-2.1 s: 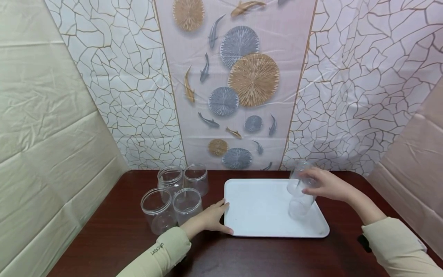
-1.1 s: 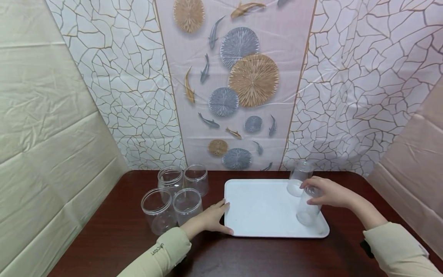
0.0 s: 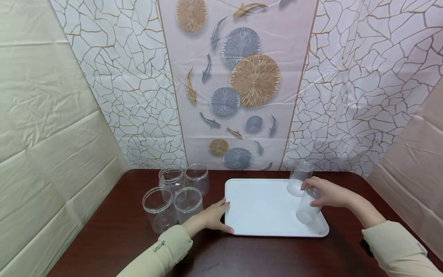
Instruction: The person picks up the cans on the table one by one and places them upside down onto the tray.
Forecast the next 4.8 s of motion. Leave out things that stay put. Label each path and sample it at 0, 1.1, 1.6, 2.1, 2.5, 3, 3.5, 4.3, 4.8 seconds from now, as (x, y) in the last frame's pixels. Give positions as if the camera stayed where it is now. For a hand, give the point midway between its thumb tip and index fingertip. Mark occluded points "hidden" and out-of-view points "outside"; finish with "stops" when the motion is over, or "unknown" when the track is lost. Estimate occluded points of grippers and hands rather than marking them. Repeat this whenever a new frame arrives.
right hand: (308, 198) (305, 192) (300, 181) (292, 178) (289, 177) (280, 182) (277, 184) (272, 189) (272, 191)

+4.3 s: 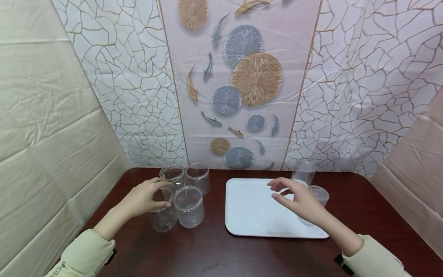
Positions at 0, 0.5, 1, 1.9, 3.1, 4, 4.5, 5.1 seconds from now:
tall clear plastic jar: (161, 209) (161, 210) (159, 205) (145, 170) (183, 156) (224, 181) (234, 186) (240, 190)
left hand: (177, 194) (174, 196) (172, 193) (151, 160) (165, 150) (203, 171) (212, 176) (218, 178)
right hand: (273, 189) (273, 192) (271, 192) (270, 191) (270, 182) (266, 184) (264, 187) (263, 188)

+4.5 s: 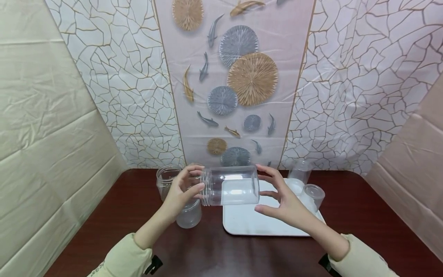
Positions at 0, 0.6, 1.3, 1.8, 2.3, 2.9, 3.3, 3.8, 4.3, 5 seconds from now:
tall clear plastic jar: (230, 185) (236, 189) (239, 187) (242, 189) (246, 184) (249, 178) (253, 176) (254, 173) (251, 169) (256, 166)
left hand: (209, 176) (214, 178) (216, 176) (221, 181) (223, 187) (233, 200) (236, 209) (235, 214) stops
right hand: (260, 186) (259, 187) (263, 184) (264, 184) (270, 179) (273, 173) (276, 170) (273, 168) (268, 164) (262, 156)

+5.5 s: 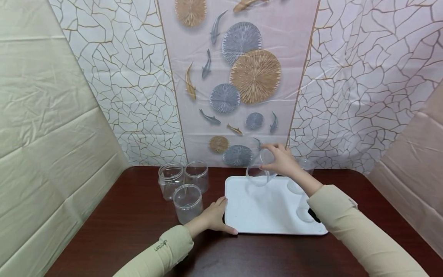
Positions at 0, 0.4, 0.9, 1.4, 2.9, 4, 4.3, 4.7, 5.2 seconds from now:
tall clear plastic jar: (262, 166) (264, 171) (269, 172) (271, 173) (272, 176) stops
left hand: (236, 213) (236, 213) (236, 213) (236, 213) (236, 213) (236, 209) (236, 207) (237, 203) (231, 196)
right hand: (264, 156) (262, 159) (265, 160) (267, 161) (268, 164) (260, 164) (256, 166) (256, 166) (263, 171)

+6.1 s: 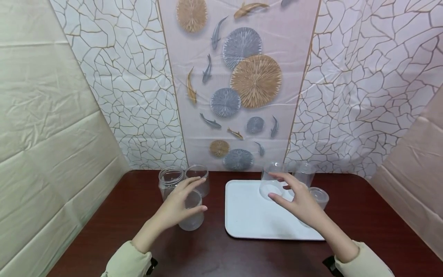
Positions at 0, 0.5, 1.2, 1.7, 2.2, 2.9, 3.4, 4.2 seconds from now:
frosted plastic jar: (189, 209) (189, 209) (189, 209) (187, 209) (189, 208) (199, 203) (207, 195) (222, 181)
left hand: (211, 192) (206, 195) (203, 203) (200, 202) (200, 200) (204, 195) (208, 187) (214, 175)

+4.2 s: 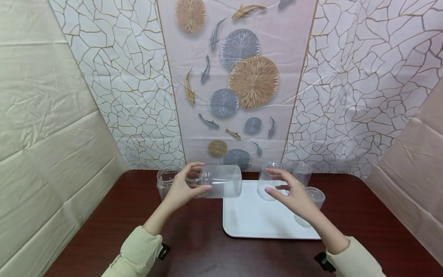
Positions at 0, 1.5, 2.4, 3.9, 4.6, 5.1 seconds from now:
frosted plastic jar: (219, 181) (244, 182) (246, 184) (262, 188) (264, 189) (266, 188)
left hand: (212, 175) (232, 174) (233, 178) (237, 199) (236, 209) (236, 210)

